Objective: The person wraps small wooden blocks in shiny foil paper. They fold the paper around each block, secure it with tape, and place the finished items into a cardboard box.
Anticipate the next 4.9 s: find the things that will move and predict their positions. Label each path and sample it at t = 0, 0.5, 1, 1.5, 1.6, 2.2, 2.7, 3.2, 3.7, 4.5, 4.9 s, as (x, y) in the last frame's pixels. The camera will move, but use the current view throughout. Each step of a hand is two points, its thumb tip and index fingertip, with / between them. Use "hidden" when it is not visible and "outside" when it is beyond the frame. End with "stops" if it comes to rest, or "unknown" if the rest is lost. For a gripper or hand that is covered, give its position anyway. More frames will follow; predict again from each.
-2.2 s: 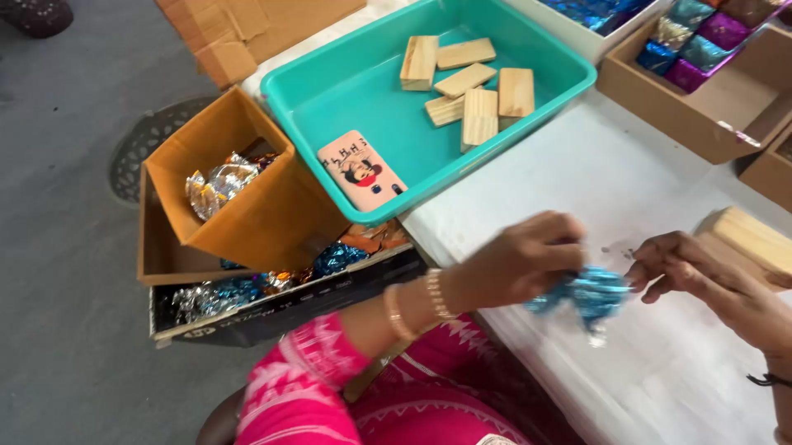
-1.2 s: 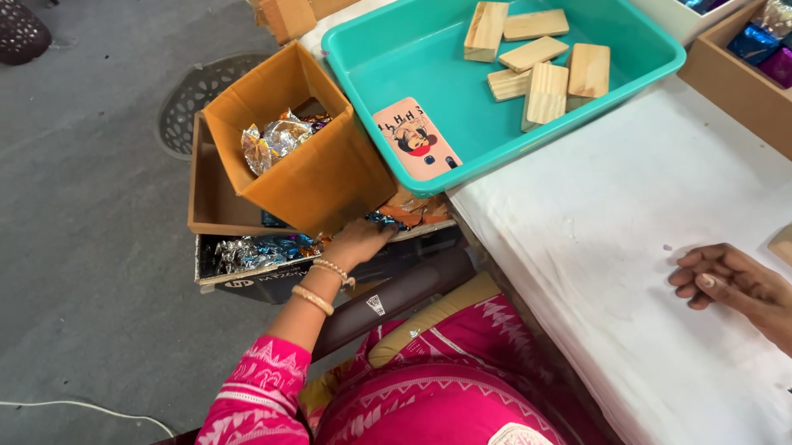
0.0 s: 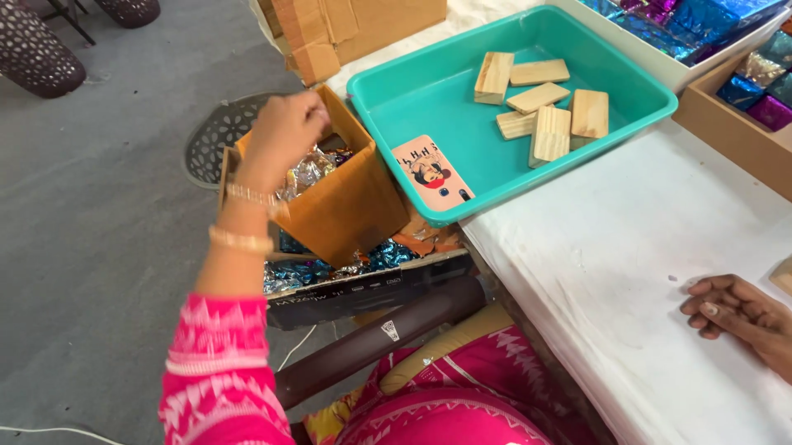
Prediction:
purple and silver foil sheet: (340, 157) (340, 157) (331, 154) (308, 125) (313, 125) (323, 131) (346, 134) (358, 146) (382, 134) (532, 163) (623, 248)
open orange cardboard box: (324, 183) (324, 183) (324, 183) (324, 183) (324, 183) (324, 183) (324, 183) (324, 183) (335, 196) (321, 177) (316, 169)
left hand: (321, 109)/(322, 115) (330, 159)/(324, 155) (322, 146)/(318, 136) (306, 101)/(299, 106) (309, 98)/(304, 100) (327, 111)/(320, 113) (350, 135)/(348, 131) (347, 157)/(332, 128) (347, 212)/(337, 170) (297, 125)/(286, 135) (365, 183)/(344, 171)
right hand: (707, 298)/(694, 292) (711, 298)/(698, 292) (709, 297)/(697, 290) (709, 298)/(697, 292) (709, 299)/(697, 294) (715, 299)/(709, 291) (455, 163)/(452, 136) (376, 155)/(385, 146) (408, 128)/(422, 116) (605, 115)/(621, 101) (720, 206)/(731, 207)

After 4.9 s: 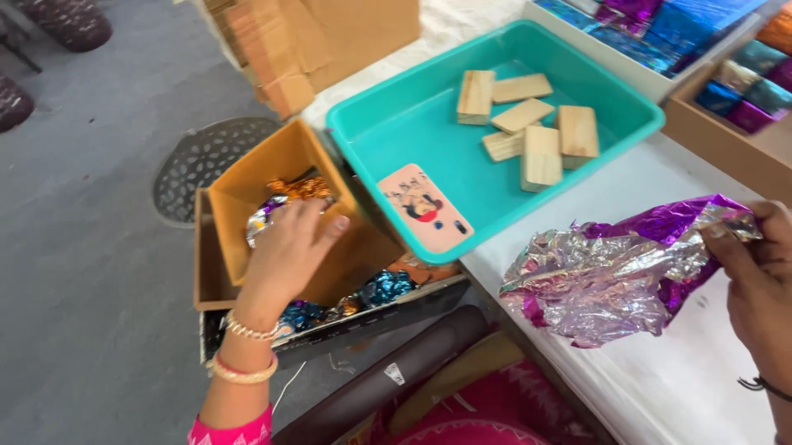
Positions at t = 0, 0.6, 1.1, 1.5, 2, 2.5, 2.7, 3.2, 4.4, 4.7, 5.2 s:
purple and silver foil sheet: (619, 269) (721, 313) (765, 296) (754, 289) (766, 296) outside outside outside outside (741, 295) (762, 290)
open orange cardboard box: (297, 220) (412, 199) stops
left hand: (351, 231)/(327, 218) (733, 310)/(746, 249) (787, 250)/outside (752, 233)/(757, 217) (733, 223)/(745, 209) (719, 214)/(733, 196) (700, 212)/(740, 191) (706, 177)/(705, 187) outside (768, 320)/outside (772, 330)/outside
right hand: (713, 228)/(724, 229) outside outside (726, 293)/(745, 277) (713, 306)/(734, 275) (690, 310)/(709, 280) (708, 299)/(719, 280) outside outside outside outside

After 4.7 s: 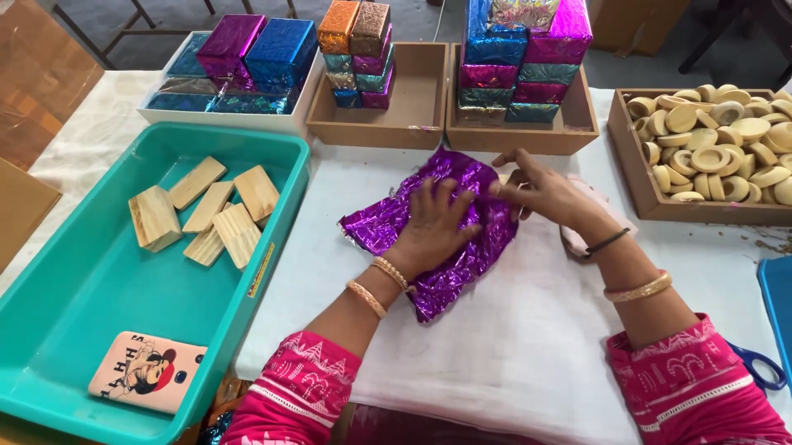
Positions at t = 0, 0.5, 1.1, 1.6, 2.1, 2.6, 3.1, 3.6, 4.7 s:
purple and silver foil sheet: (443, 235) (452, 221) (444, 203) (439, 218) (431, 225) (467, 225) (461, 232) stops
wooden block with dark knot: (519, 185) (519, 185) (519, 185) (519, 185) (488, 203) (496, 149) (460, 204) (466, 211) (459, 221)
left hand: (478, 230)/(471, 190) (484, 234)/(464, 179) (462, 215)/(442, 174) (462, 221)/(434, 180) (460, 223)/(427, 185) (483, 218)/(455, 186) (432, 222)/(433, 176) (443, 238)/(436, 197) (422, 181)/(414, 176)
right hand: (489, 185)/(497, 164) (511, 169)/(515, 150) (465, 259)/(463, 255) (520, 169)/(521, 161) (494, 223)/(499, 190) (500, 173)/(500, 142) (476, 224)/(469, 189) (476, 239)/(465, 195) (476, 242)/(470, 201)

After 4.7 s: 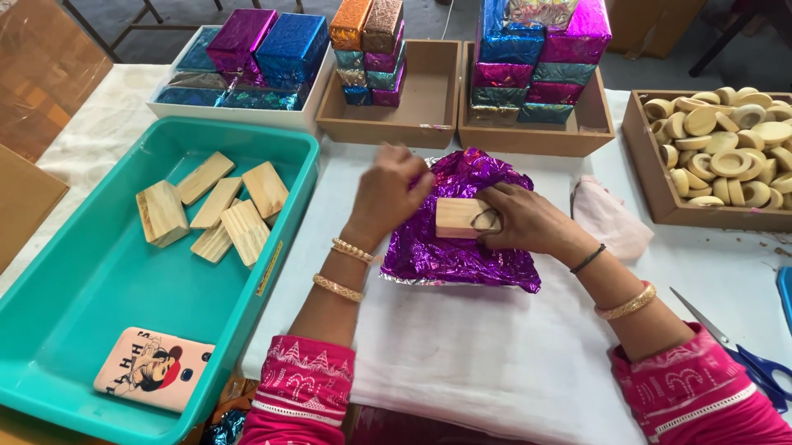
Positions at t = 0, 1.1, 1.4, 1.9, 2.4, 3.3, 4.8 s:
wooden block with dark knot: (467, 219) (470, 222) (471, 224) (469, 224) (470, 238) (468, 219) (461, 214)
left hand: (431, 177)/(423, 172) (420, 195)/(427, 190) (447, 230)/(458, 187) (451, 234)/(470, 185) (445, 231)/(453, 225) (453, 224)/(456, 202) (446, 229)/(448, 192)
right hand: (484, 240)/(478, 198) (506, 196)/(508, 185) (501, 233)/(500, 214) (508, 230)/(512, 206) (521, 239)/(517, 226) (494, 218)/(486, 196) (501, 264)/(458, 224)

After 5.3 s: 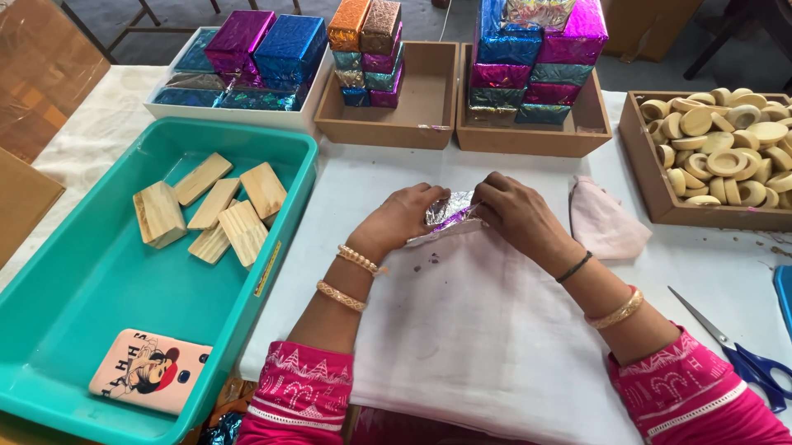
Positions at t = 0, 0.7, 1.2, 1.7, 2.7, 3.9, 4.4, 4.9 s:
left hand: (437, 223)/(447, 194) (444, 206)/(440, 200) (435, 201)/(438, 190) (440, 201)/(441, 191) (441, 205)/(445, 199) (407, 164)/(407, 155) (458, 214)/(452, 206) (459, 216)/(454, 198)
right hand: (475, 208)/(480, 202) (474, 205)/(481, 199) (475, 203)/(480, 198) (470, 204)/(479, 199) (472, 204)/(480, 198) (473, 201)/(484, 196) (477, 195)/(485, 192) (503, 207)/(506, 185)

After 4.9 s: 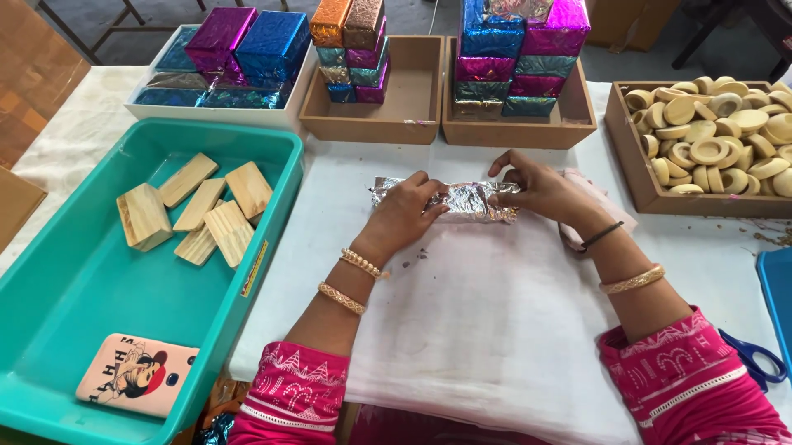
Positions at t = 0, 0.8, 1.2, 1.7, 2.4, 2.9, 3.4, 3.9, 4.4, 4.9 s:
purple and silver foil sheet: (453, 201) (454, 193) (442, 195) stops
wooden block with dark knot: (453, 201) (454, 193) (445, 195) stops
left hand: (448, 209)/(443, 191) (445, 207)/(443, 187) (435, 194)/(433, 177) (433, 187)/(428, 185) (430, 180)/(427, 179) (423, 179)/(425, 172) (440, 198)/(432, 182) (433, 186)/(430, 186) (417, 189)/(425, 178) (420, 194)/(429, 186)
right hand: (491, 200)/(495, 177) (502, 166)/(505, 153) (459, 199)/(457, 171) (461, 194)/(477, 191) (465, 175)/(469, 175) (463, 178)/(466, 171) (456, 195)/(456, 182) (463, 183)/(458, 177) stops

